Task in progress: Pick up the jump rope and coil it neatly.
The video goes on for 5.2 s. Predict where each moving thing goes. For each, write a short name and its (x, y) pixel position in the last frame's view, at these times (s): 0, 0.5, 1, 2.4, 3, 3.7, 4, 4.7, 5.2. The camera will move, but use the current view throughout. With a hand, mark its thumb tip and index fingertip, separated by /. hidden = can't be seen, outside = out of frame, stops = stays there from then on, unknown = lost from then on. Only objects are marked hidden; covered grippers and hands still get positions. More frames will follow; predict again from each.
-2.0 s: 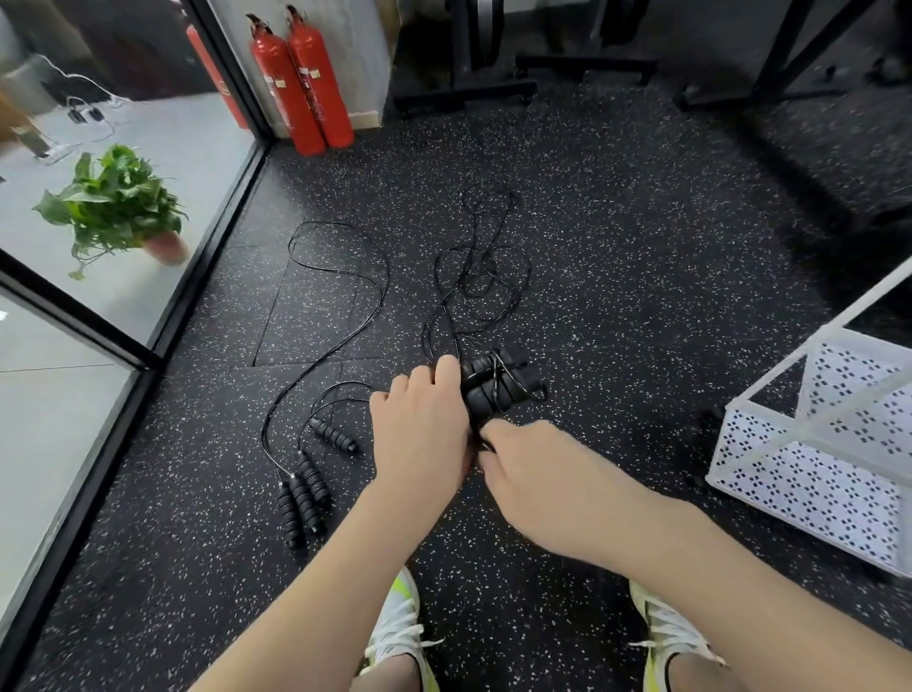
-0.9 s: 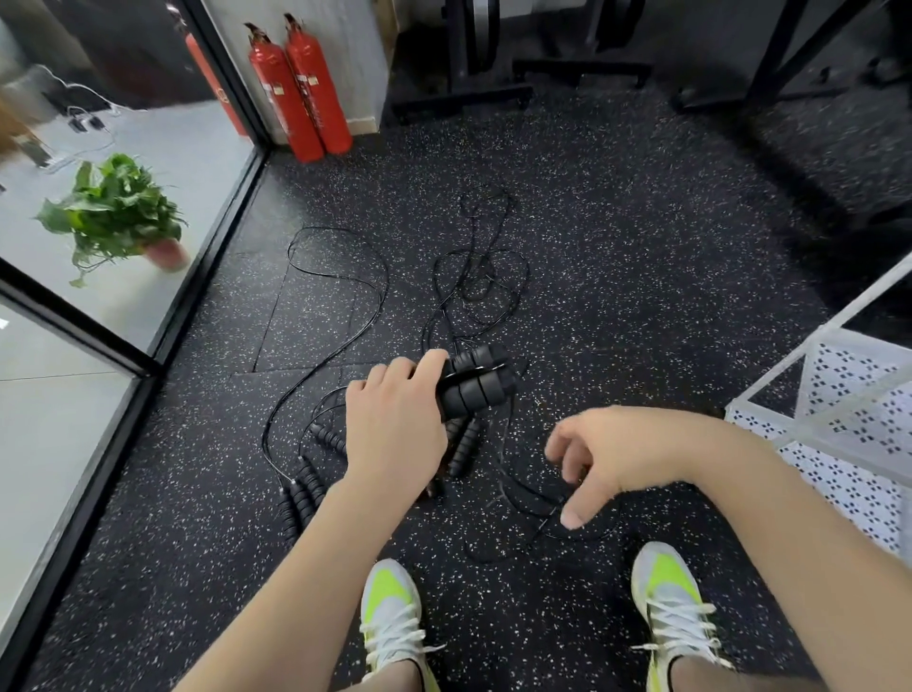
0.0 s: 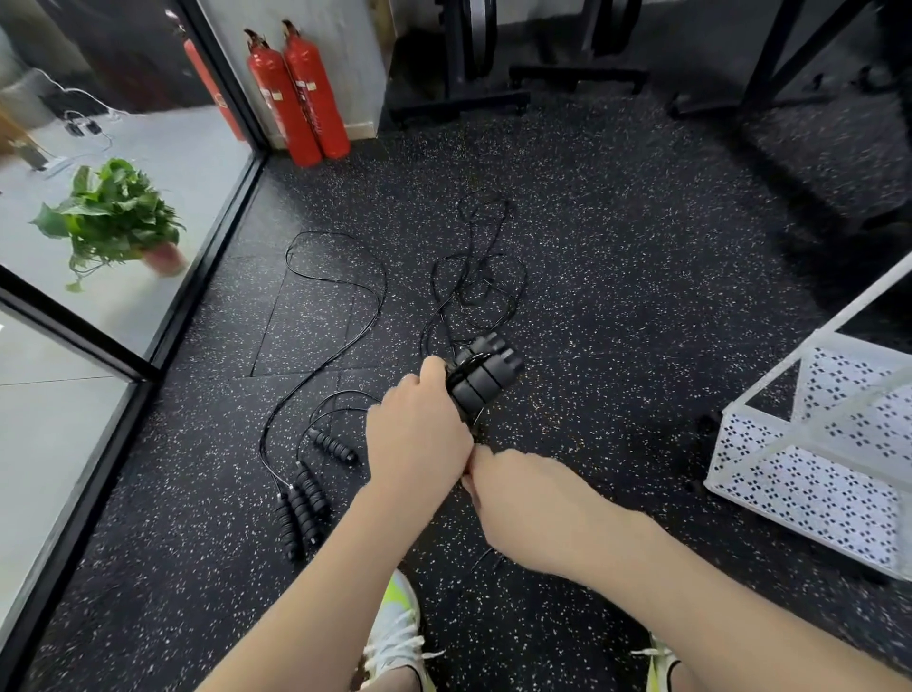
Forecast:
black jump rope with foam handles: (477, 380) (481, 418) (525, 433) (543, 458) (504, 401) (518, 378) (517, 374) (516, 366) (514, 365)
left hand: (450, 407)/(439, 377) (457, 422)/(465, 395) (470, 446)/(498, 391) (483, 459)/(518, 407) (477, 443)/(464, 387) (508, 425)/(480, 346) (500, 415)/(476, 345) (511, 410)/(501, 316) (517, 411)/(500, 324)
right hand: (477, 479)/(475, 460) (487, 401)/(495, 412) (545, 382)/(538, 387) (536, 425)/(547, 407) (507, 437)/(494, 453) (512, 374)/(509, 405) (569, 340)/(497, 376) (558, 360)/(499, 363) (546, 368)/(517, 381)

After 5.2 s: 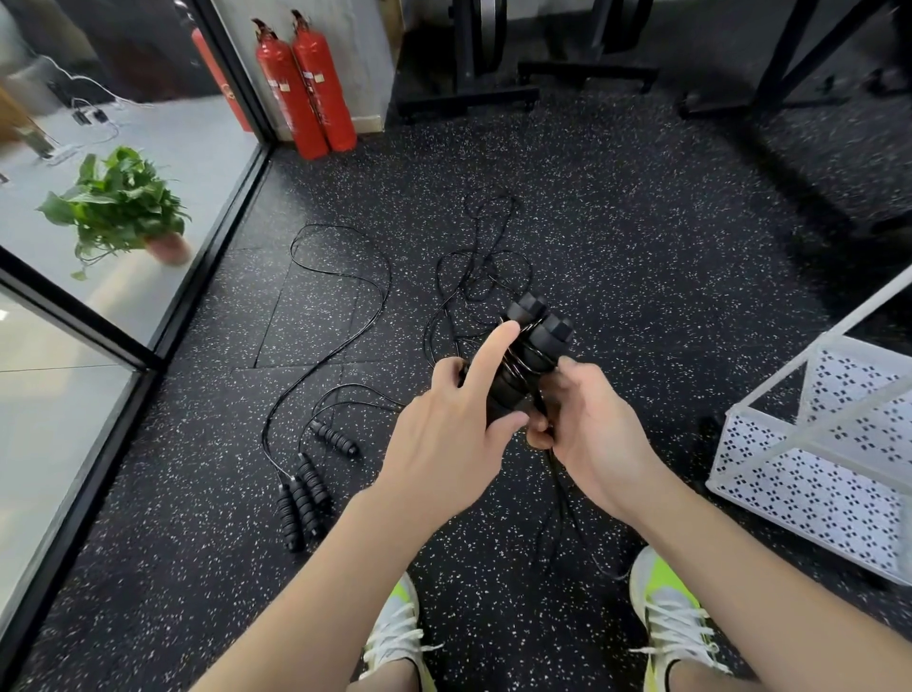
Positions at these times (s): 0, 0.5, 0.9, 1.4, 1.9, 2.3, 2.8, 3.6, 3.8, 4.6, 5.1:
black jump rope with foam handles: (522, 360) (519, 367) (513, 372) (527, 412) (581, 458) (580, 455) (557, 447) (535, 435) (531, 435) (561, 437) (551, 408)
left hand: (523, 406)/(509, 317) (514, 407)/(512, 325) (514, 413)/(508, 325) (523, 438)/(537, 361) (540, 480)/(576, 423) (534, 475)/(573, 419) (525, 475)/(530, 383) (495, 456)/(518, 396) (494, 457)/(512, 396) (481, 453)/(542, 399) (514, 447)/(535, 376)
right hand: (554, 363)/(524, 376) (546, 365)/(525, 414) (508, 433)/(523, 465) (536, 439)/(540, 440) (578, 442)/(587, 391) (572, 416)/(579, 409) (550, 403)/(570, 408) (568, 381)/(565, 408) (566, 379)/(573, 408) (561, 386)/(572, 409) (553, 407)/(533, 407)

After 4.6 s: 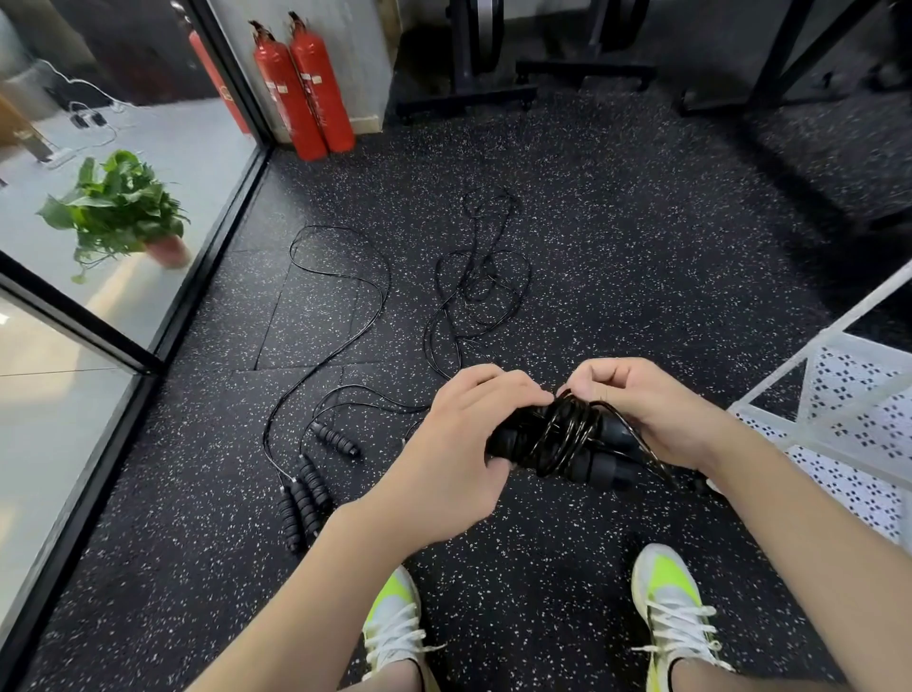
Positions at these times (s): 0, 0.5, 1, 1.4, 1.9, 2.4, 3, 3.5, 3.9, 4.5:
black jump rope with foam handles: (561, 437) (552, 408) (522, 387) (531, 411) (532, 434) (593, 462) (546, 373) (524, 385) (525, 409) (584, 455)
left hand: (482, 453)/(542, 399) (514, 447)/(535, 375) (530, 431)/(499, 358) (528, 452)/(505, 365) (507, 456)/(523, 404) (538, 472)/(562, 414) (522, 419)/(521, 357) (475, 412)/(480, 359) (466, 443)/(476, 383) (528, 469)/(548, 391)
right hand: (561, 386)/(572, 408) (553, 406)/(533, 407) (525, 452)/(528, 468) (523, 456)/(547, 477) (534, 444)/(545, 423) (593, 407)/(581, 396) (527, 398)/(524, 420) (497, 468)/(492, 470) (523, 474)/(533, 482) (570, 409)/(562, 408)

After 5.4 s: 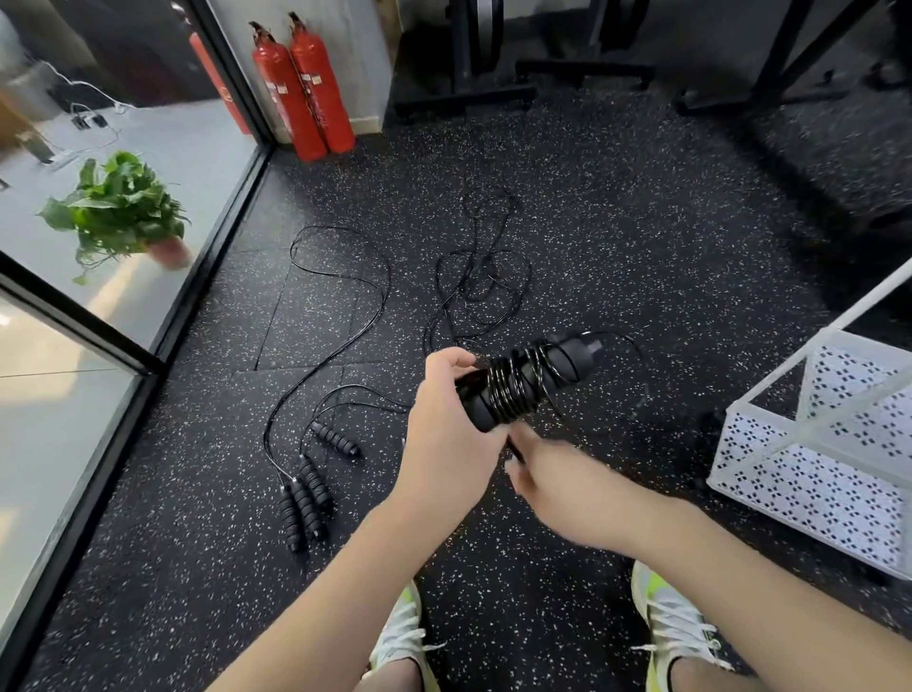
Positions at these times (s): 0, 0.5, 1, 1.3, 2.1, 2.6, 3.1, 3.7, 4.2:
black jump rope with foam handles: (524, 381) (511, 402) (500, 413) (570, 459) (577, 432) (480, 333) (481, 317) (511, 327) (509, 328)
left hand: (498, 419)/(476, 362) (459, 433)/(476, 371) (482, 447)/(487, 381) (536, 481)/(529, 409) (554, 463)/(558, 386) (498, 369)/(466, 339) (485, 337)/(487, 340) (486, 344)/(506, 353) (488, 338)/(502, 353)
right hand: (509, 462)/(497, 451) (506, 460)/(513, 475) (504, 448)/(499, 466) (540, 434)/(527, 427) (570, 388)/(552, 393) (499, 403)/(490, 351) (517, 374)/(506, 339) (512, 381)/(512, 367) (509, 388)/(519, 365)

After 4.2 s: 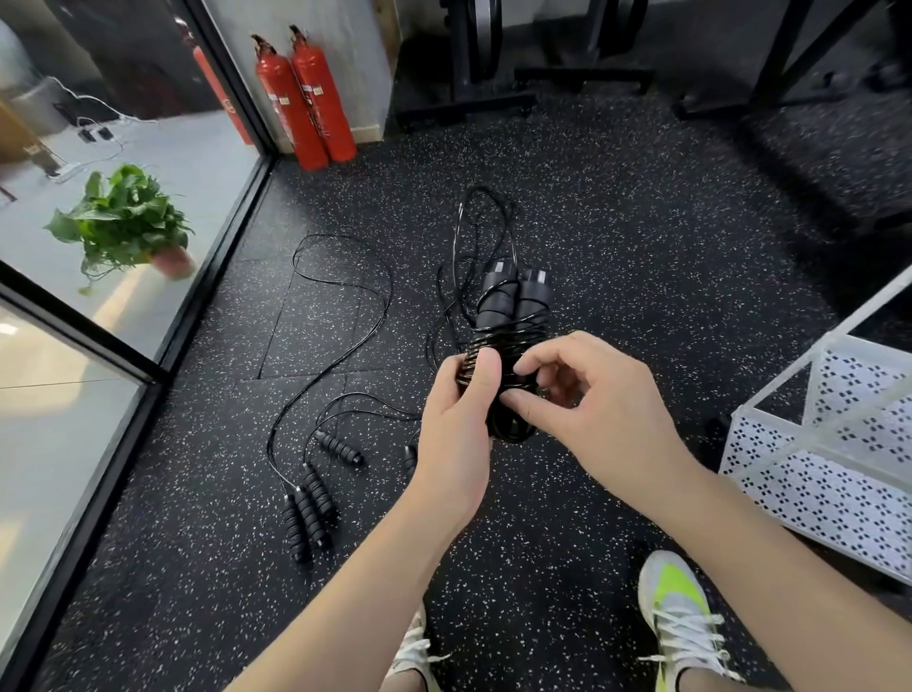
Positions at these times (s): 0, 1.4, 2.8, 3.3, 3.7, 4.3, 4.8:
black jump rope with foam handles: (509, 340) (516, 354) (534, 372) (519, 355) (535, 375) (542, 356) (528, 343)
left hand: (488, 350)/(502, 363) (513, 383)/(516, 380) (541, 442)/(539, 394) (519, 396)/(518, 370) (523, 423)/(527, 382) (522, 417)/(526, 376) (521, 407)/(518, 345)
right hand: (509, 399)/(519, 377) (517, 387)/(530, 389) (535, 408)/(560, 406) (545, 392)/(514, 384) (534, 407)/(520, 411) (572, 367)/(577, 368) (568, 333)/(572, 343)

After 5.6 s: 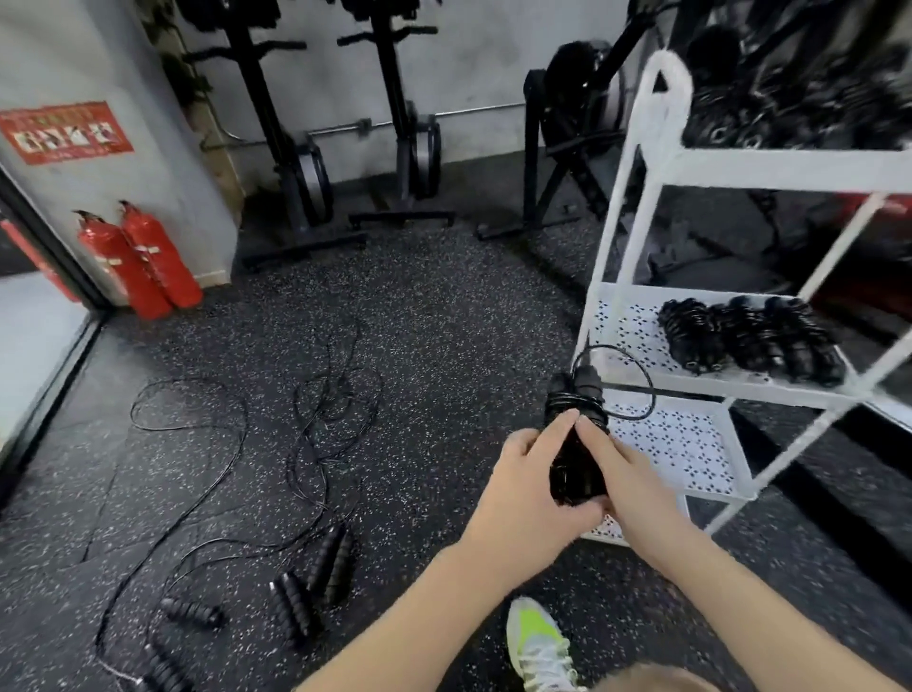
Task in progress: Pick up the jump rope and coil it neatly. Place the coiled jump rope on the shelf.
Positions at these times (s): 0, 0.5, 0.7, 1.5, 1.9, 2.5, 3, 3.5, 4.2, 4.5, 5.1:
black jump rope with foam handles: (576, 428) (690, 286) (666, 288) (648, 298) (651, 294) (652, 343) hidden hidden hidden hidden hidden
black jump rope with foam handles: (332, 562) (332, 562) (332, 562) (332, 562) (332, 562) (332, 562) (332, 562) (325, 541) (341, 542) (326, 525) (283, 454)
left hand: (604, 499)/(576, 404) (713, 354)/(678, 282) (677, 353)/(657, 294) (653, 355)/(637, 306) (648, 352)/(636, 305) (525, 458)/(517, 432) (243, 607)/(239, 603) (327, 554)/(313, 542) (352, 570)/(319, 538) (339, 542)/(317, 535) (312, 481)/(278, 447)
right hand: (573, 419)/(560, 437) (686, 302)/(696, 325) (665, 303)/(673, 335) (688, 326)/(696, 317) (688, 331)/(694, 319) (538, 437)/(556, 441) (312, 594)/(332, 587) (347, 558)/(356, 552) (370, 551)/(377, 548) (370, 542)/(376, 540) (327, 458)/(317, 417)

